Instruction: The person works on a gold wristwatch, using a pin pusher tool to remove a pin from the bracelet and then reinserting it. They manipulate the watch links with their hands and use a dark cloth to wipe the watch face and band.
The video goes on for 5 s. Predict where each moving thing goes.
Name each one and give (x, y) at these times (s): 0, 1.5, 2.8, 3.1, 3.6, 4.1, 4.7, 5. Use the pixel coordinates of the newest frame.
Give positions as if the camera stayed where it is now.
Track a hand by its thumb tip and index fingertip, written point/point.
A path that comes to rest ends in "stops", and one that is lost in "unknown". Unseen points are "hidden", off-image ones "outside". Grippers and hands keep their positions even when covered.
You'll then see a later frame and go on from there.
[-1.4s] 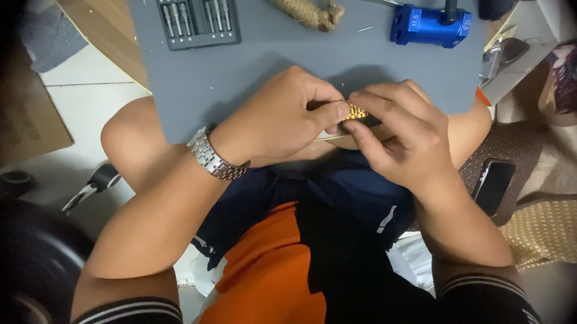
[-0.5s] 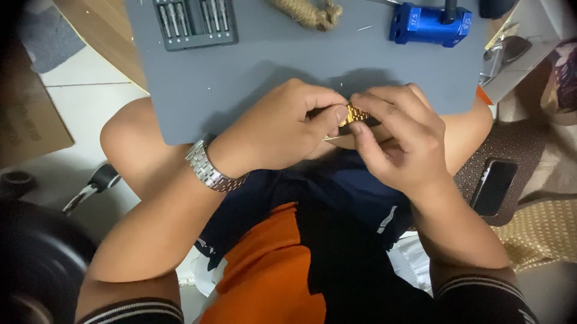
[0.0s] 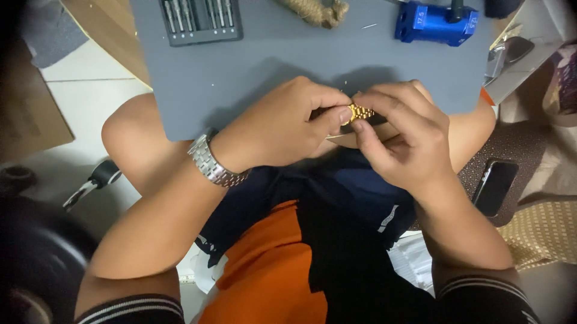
gold wristwatch: (358, 112) (356, 116) (349, 96) (349, 97) (355, 96) (345, 93) (333, 86) (336, 90)
dark grey pin pusher tool: hidden hidden hidden outside (573, 31) (479, 88) (467, 143) (463, 142)
left hand: (344, 116)/(338, 130) (346, 119)/(330, 136) (330, 105)/(341, 109) (328, 106)/(341, 112) (334, 108)/(348, 110) (326, 106)/(341, 101) (326, 110)/(339, 101) (340, 116)/(348, 99)
right hand: (356, 123)/(358, 98) (354, 123)/(356, 104) outside outside outside (481, 91)/(460, 82) (404, 124)/(423, 119) (398, 121)/(423, 114)

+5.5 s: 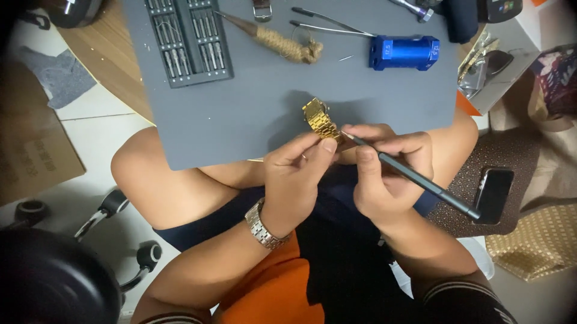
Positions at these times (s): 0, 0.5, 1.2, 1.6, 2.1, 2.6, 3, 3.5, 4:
gold wristwatch: (320, 120) (320, 118) (321, 118) (320, 117) (319, 118) (317, 115) (318, 111) (317, 109) (314, 105)
dark grey pin pusher tool: (412, 175) (407, 178) (392, 188) (386, 189) (384, 190) (373, 187) (365, 186) (365, 186) (390, 172)
left hand: (331, 148)/(332, 131) (331, 147)/(335, 130) (334, 143)/(332, 133) (334, 142)/(333, 136) (335, 143)/(334, 135) (333, 139)/(338, 138) (325, 135)/(337, 143) (324, 131)/(332, 127) (320, 124)/(326, 113)
right hand: (360, 152)/(385, 149) (354, 151)/(384, 149) (359, 145)/(369, 156) (352, 143)/(365, 156) (351, 143)/(360, 156) (345, 142)/(353, 154) (334, 142)/(342, 153) (333, 144)/(343, 153) (360, 138)/(369, 146)

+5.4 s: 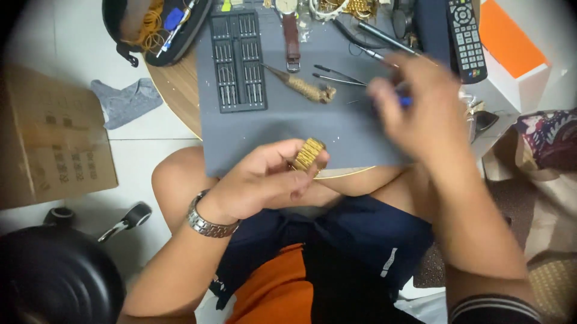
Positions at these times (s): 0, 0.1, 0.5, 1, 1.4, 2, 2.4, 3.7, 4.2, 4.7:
gold wristwatch: (308, 155) (315, 162) (356, 142) (375, 164) (374, 165) (340, 165) (339, 166) (324, 186) (308, 185) (296, 168)
left hand: (304, 180)/(327, 158) (313, 183)/(332, 167) (329, 195)/(340, 159) (369, 225)/(385, 209) (331, 173)/(336, 157) (328, 149)/(347, 166) (325, 151)/(346, 160) (321, 183)/(330, 181) (306, 186)/(322, 173) (299, 189)/(296, 145)
right hand: (376, 85)/(385, 58) (341, 163)/(328, 109) (381, 132)/(373, 112) (383, 146)/(378, 132) (391, 152)/(378, 142) (352, 158)/(345, 136) (350, 158)/(341, 147) (357, 167)/(353, 152) (371, 162)/(369, 141) (465, 0)/(465, 0)

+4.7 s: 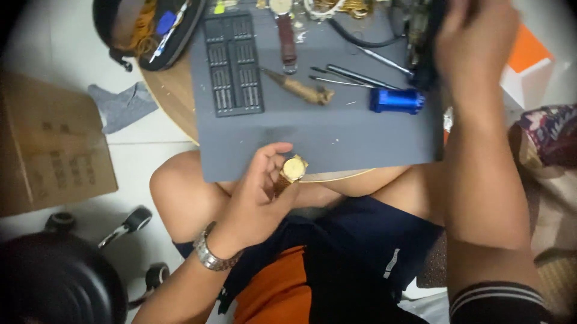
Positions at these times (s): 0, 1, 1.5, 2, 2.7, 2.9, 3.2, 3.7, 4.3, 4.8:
gold wristwatch: (292, 170) hidden hidden (326, 161) (307, 145) (313, 145) (322, 146) (313, 153) stops
dark navy cloth: (431, 40) (377, 191) (356, 179) (348, 177) (337, 184) (331, 180) (338, 179) (344, 174) (336, 169) (339, 169)
left hand: (296, 191)/(292, 147) (350, 185)/(363, 152) (335, 173)/(338, 151) (331, 178)/(324, 140) (315, 159)/(306, 124) (314, 164)/(308, 130) (318, 172)/(319, 135) outside/(368, 265) outside/(434, 262) outside/(484, 290)
right hand: (461, 0)/(462, 1) (363, 162)/(381, 146) (332, 168)/(349, 136) (325, 171)/(330, 142) (321, 161)/(318, 123) (310, 150)/(320, 129) (331, 141)/(328, 129) (340, 134)/(336, 124) (336, 136)/(335, 121) (332, 135)/(332, 120)

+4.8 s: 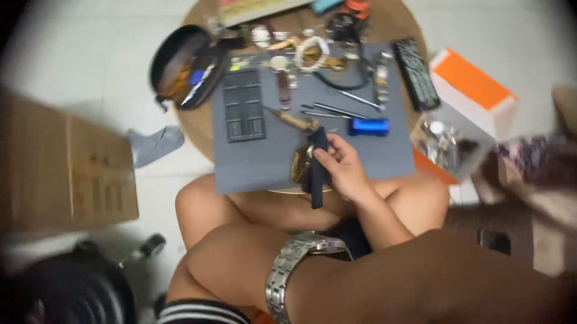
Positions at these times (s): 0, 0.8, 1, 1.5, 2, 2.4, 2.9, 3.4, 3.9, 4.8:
gold wristwatch: (302, 165) (306, 167) (306, 166) (313, 151) (311, 155) hidden hidden hidden (308, 151) (288, 135)
dark navy cloth: (318, 167) (323, 171) (322, 159) (321, 168) (316, 167) (315, 170) (318, 170) (319, 167) (316, 160) (305, 159)
left hand: (409, 265)/(416, 227) (391, 261)/(409, 225) (344, 245)/(371, 212) (312, 155)/(311, 145) (305, 155)/(314, 152) (300, 150)/(307, 159) (303, 151)/(308, 150) (300, 153)/(301, 128) (313, 167)/(314, 134) (297, 156)/(288, 118)
right hand: (317, 151)/(316, 140) (322, 154)/(319, 145) (321, 159)/(320, 143) (323, 148)/(321, 142) (322, 145)/(315, 145) (310, 153)/(311, 146) (305, 157)/(311, 145) (307, 161)/(317, 131) (325, 134)/(319, 129) (480, 202)/(520, 201)

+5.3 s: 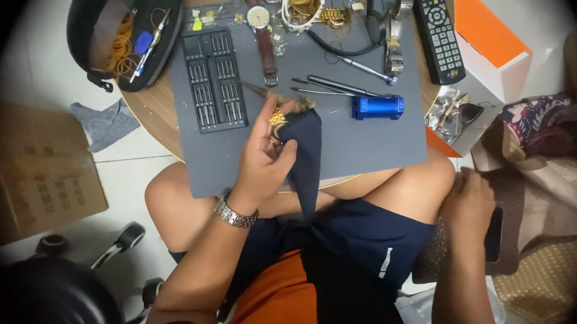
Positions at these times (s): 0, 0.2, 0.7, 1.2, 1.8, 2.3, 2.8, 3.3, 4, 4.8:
gold wristwatch: (278, 123) (275, 122) (274, 126) (270, 126) (269, 127) (269, 127) (270, 125) (274, 144) (265, 144) (281, 151)
dark navy cloth: (305, 155) (304, 152) (303, 152) (294, 156) (292, 161) (292, 162) (293, 158) (300, 154) (291, 156) (300, 169)
left hand: (295, 149)/(275, 96) (293, 148)/(272, 96) (293, 151)/(273, 103) (286, 157)/(267, 102) (282, 158)/(269, 103) (281, 156)/(269, 107) (278, 157)/(271, 104) (288, 152)/(277, 122) (276, 165)/(271, 129) (282, 176)/(289, 134)
right hand: (459, 181)/(463, 171) (398, 194)/(405, 166) (325, 205)/(322, 193) (463, 232)/(476, 217) (460, 233)/(505, 216) (304, 247)/(306, 234) (283, 226)/(280, 215) (278, 236)/(273, 226) (279, 271)/(265, 258) (303, 191)/(306, 156)

